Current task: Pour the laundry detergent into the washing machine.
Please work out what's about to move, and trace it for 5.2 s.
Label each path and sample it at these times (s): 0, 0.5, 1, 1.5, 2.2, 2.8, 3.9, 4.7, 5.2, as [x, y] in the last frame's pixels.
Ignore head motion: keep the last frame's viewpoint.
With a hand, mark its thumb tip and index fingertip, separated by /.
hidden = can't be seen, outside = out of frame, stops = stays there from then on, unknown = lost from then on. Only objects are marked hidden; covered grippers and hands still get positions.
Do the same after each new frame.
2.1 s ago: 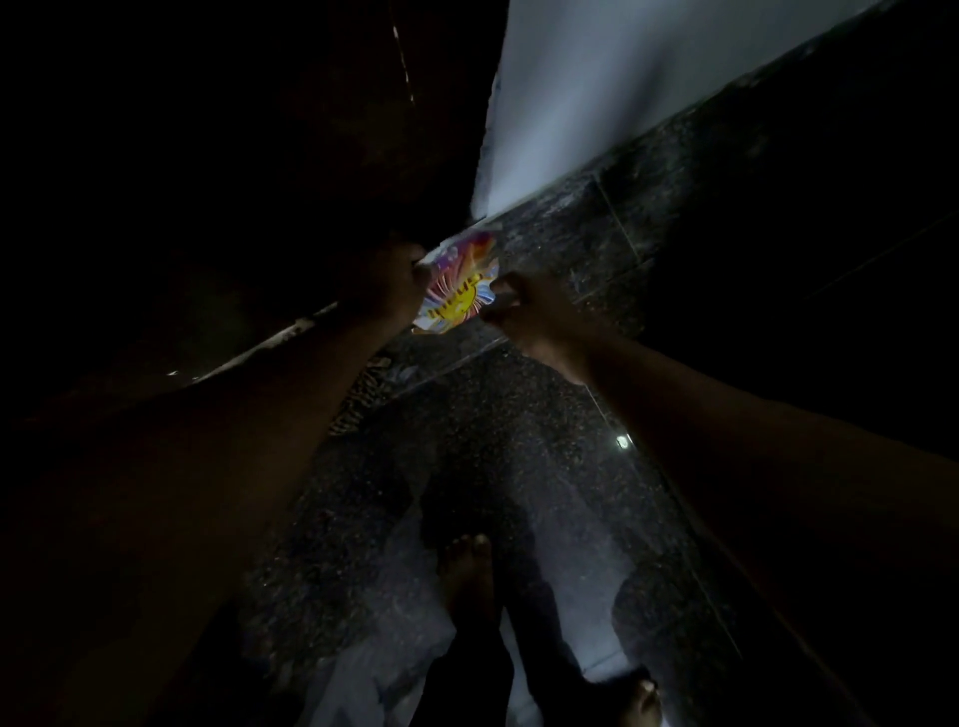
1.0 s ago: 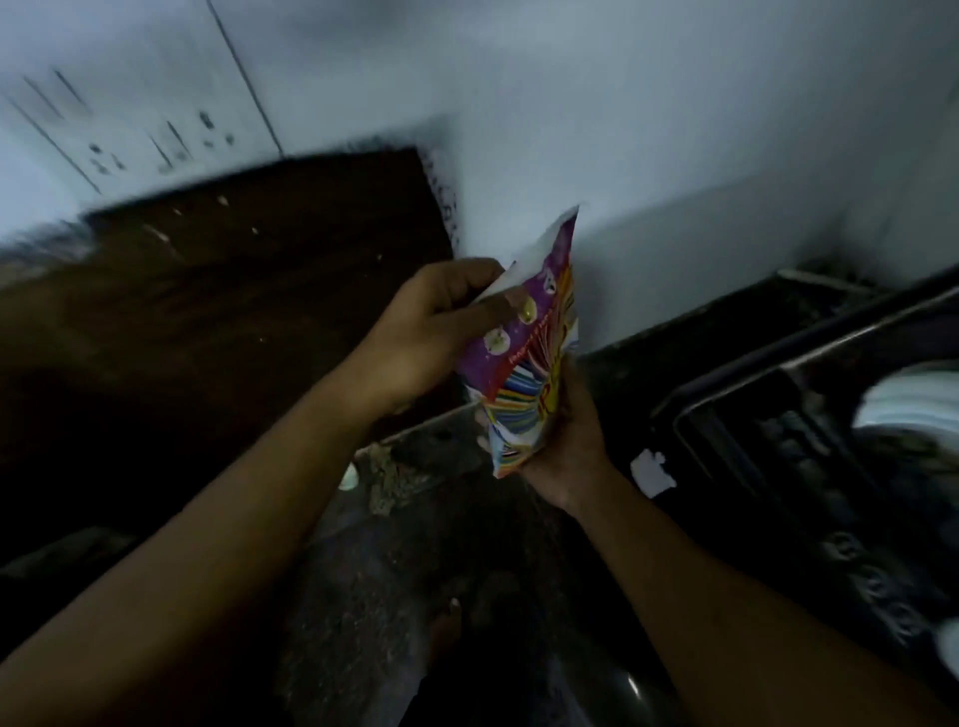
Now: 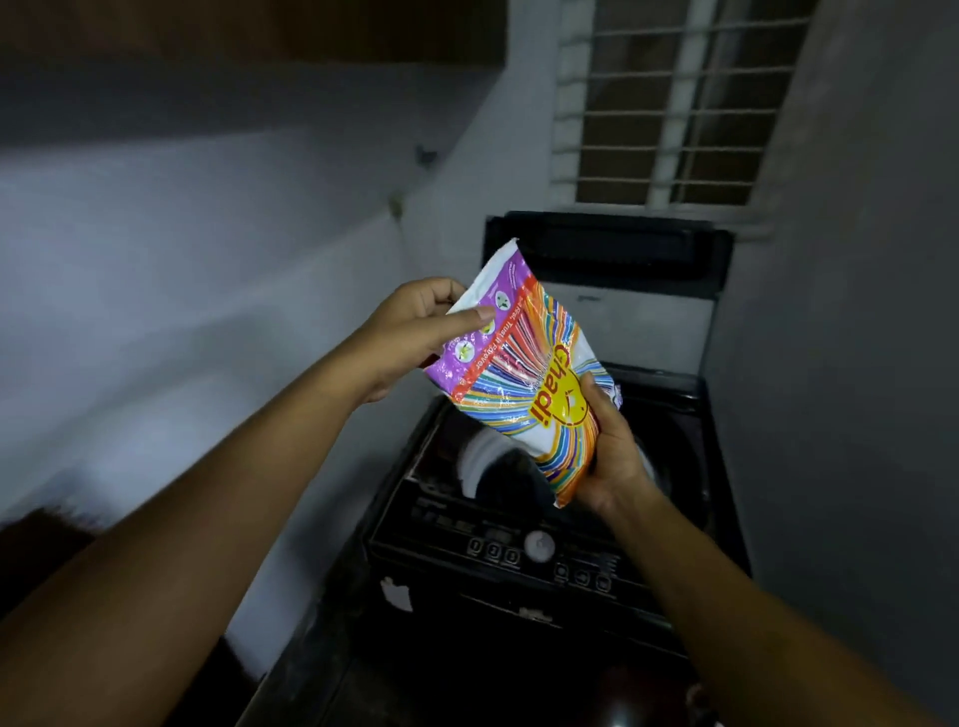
colorful Ghadi detergent packet: [524, 367] [671, 465] [804, 535] [827, 564] [810, 576] [805, 569] [802, 566] [806, 561] [808, 548]
left hand: [488, 314]/[485, 316] [640, 410]/[637, 403] [753, 465]/[747, 463] [773, 486]/[763, 487] [748, 502]/[735, 501] [743, 497]/[730, 498] [731, 499]/[721, 504] [729, 498]/[720, 503] [727, 490]/[716, 496]
right hand: [579, 377]/[537, 378] [734, 492]/[693, 485] [878, 580]/[850, 570] [891, 612]/[875, 607] [856, 613]/[877, 627] [850, 603]/[879, 615] [851, 595]/[868, 588] [859, 597]/[888, 592] [864, 578]/[897, 565]

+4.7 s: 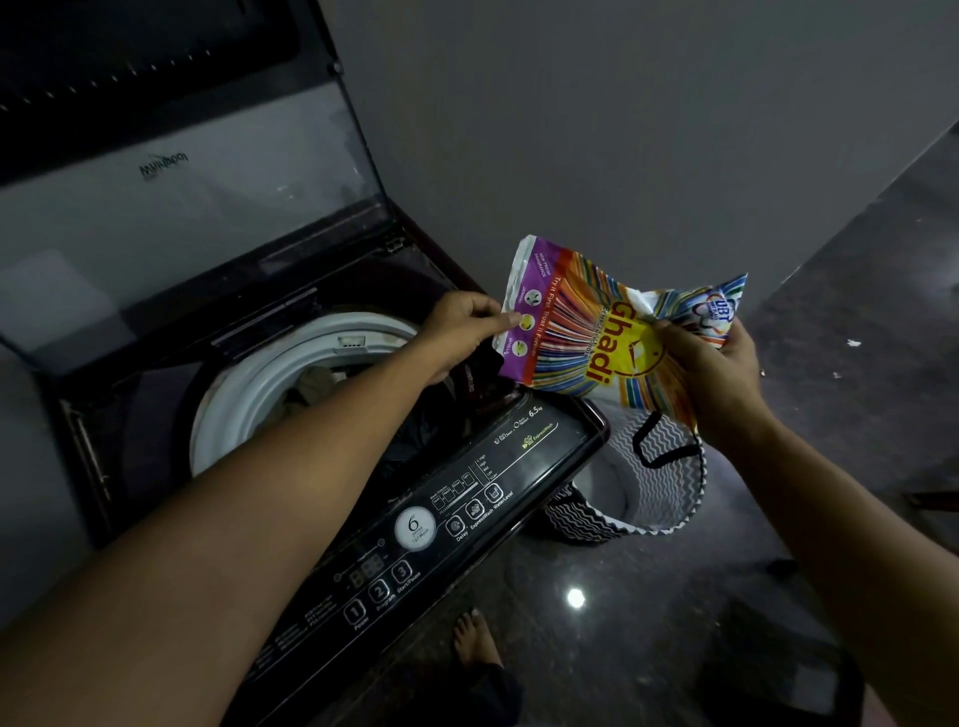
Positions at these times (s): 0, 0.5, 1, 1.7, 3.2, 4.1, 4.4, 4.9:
colorful Ghadi detergent packet: [608, 330] [602, 317] [604, 309] [602, 297] stops
left hand: [519, 318]/[509, 327] [511, 313]/[502, 323] [512, 312]/[503, 323] [509, 307]/[501, 318] [519, 297]/[512, 307] [515, 298]/[508, 309] stops
right hand: [662, 332]/[671, 312] [654, 313]/[663, 285] [654, 302]/[657, 272] [652, 284]/[655, 253] [660, 281]/[661, 259] [653, 279]/[652, 261] stops

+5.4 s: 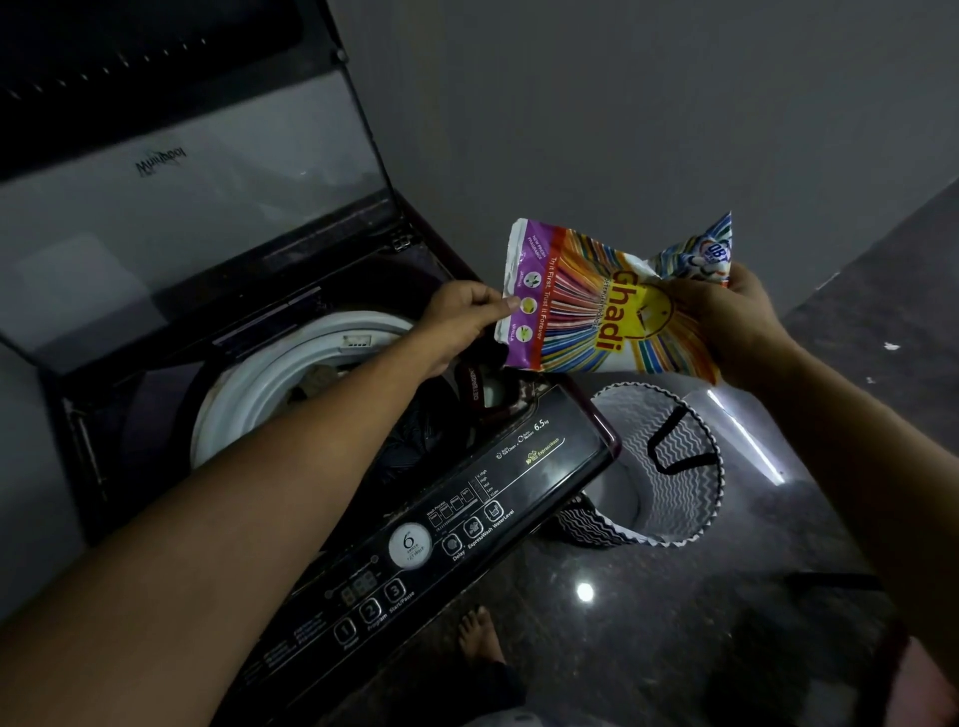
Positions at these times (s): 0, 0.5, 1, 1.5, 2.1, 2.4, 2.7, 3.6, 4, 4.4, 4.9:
colorful Ghadi detergent packet: [613, 303] [614, 305] [606, 313] [603, 313] [589, 302] [592, 300] [596, 302] [595, 308] [590, 306] [591, 303] [582, 295]
right hand: [666, 287]/[668, 269] [667, 290]/[665, 269] [659, 294]/[662, 270] [654, 296]/[654, 274] [640, 279]/[632, 263] [642, 274]/[632, 259] [644, 272]/[641, 260] [640, 283]/[639, 276] [639, 274]/[638, 269] [637, 274]/[634, 265] [625, 262]/[617, 252]

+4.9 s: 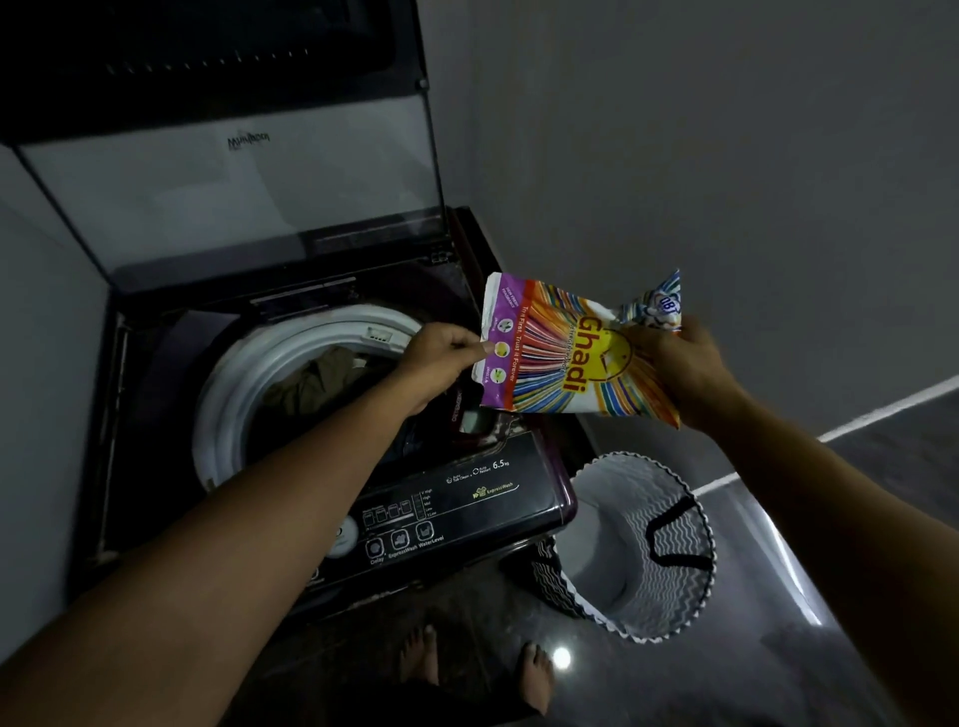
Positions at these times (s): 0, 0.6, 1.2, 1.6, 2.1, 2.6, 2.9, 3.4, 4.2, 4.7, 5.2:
colorful Ghadi detergent packet: [577, 352] [577, 351] [589, 360] [584, 346] [589, 300] [637, 200] [594, 193] [279, 306] hidden outside outside
left hand: [496, 343]/[488, 353] [495, 346]/[491, 356] [518, 332]/[509, 339] [530, 284]/[526, 294] [594, 192]/[581, 204] [567, 83]/[591, 155] [540, 167]/[554, 195] [207, 301]/[245, 294] unknown
right hand: [625, 332]/[620, 321] [624, 330]/[618, 318] [637, 358]/[631, 354] [625, 346]/[590, 355] [616, 304]/[556, 317] [640, 219]/[558, 224] [617, 206]/[528, 201] [401, 287]/[308, 314] outside outside outside

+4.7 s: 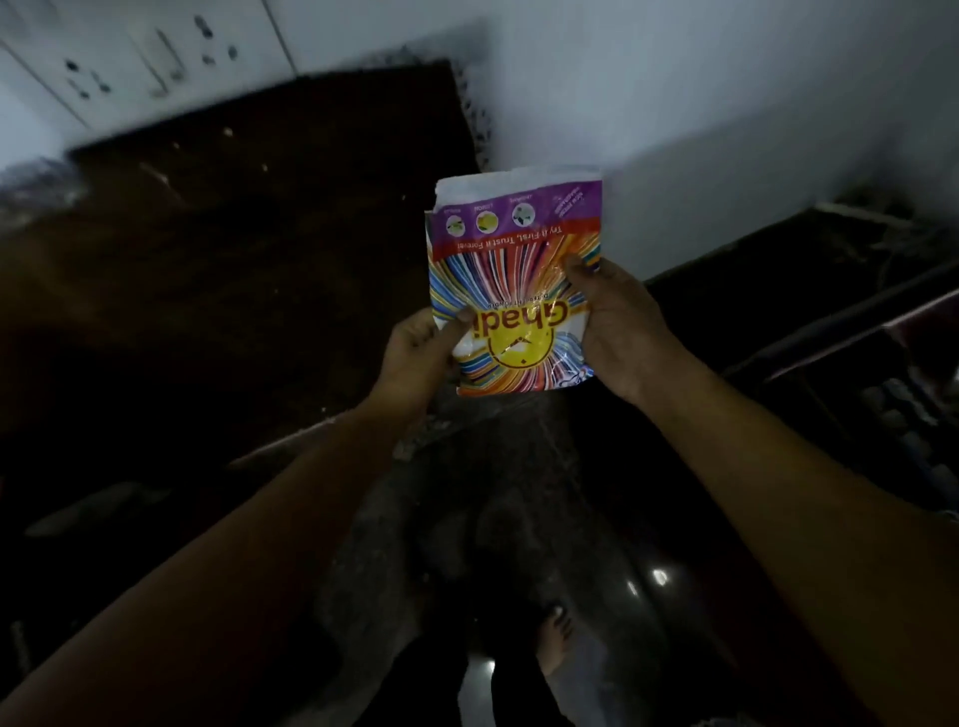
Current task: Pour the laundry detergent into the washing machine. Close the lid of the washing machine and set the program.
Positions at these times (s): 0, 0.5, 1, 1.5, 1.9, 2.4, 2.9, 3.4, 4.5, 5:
colorful Ghadi detergent packet: [515, 285] [457, 357] [456, 361] [452, 361] [452, 360] [472, 364] [472, 364] hidden hidden hidden
left hand: [469, 318]/[476, 332] [431, 382]/[436, 384] [441, 378]/[442, 378] [446, 382]/[439, 375] [444, 383]/[435, 372] [489, 309]/[495, 300] [742, 167]/[776, 154] outside unknown
right hand: [562, 263]/[545, 266] [482, 349]/[479, 355] [475, 350]/[471, 357] [466, 370]/[461, 366] [473, 368]/[475, 359] [522, 331]/[514, 317] [847, 210]/[815, 186] outside unknown

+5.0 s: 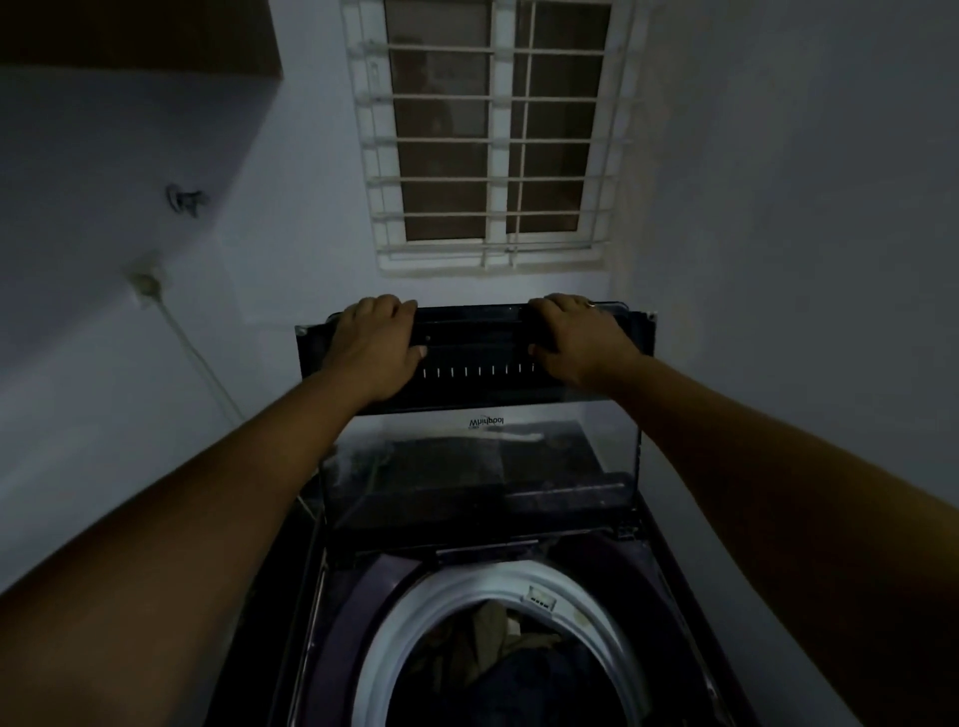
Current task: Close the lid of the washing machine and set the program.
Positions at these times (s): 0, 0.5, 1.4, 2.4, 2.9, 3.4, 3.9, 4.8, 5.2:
washing machine lid with glass panel: [481, 412] [498, 461] [531, 725] [519, 715] stops
left hand: [425, 346]/[411, 301] [432, 390]/[412, 371] outside/[462, 725] outside outside outside outside outside outside
right hand: [529, 350]/[534, 299] [570, 377]/[572, 366] outside/[604, 715] outside outside outside outside outside outside

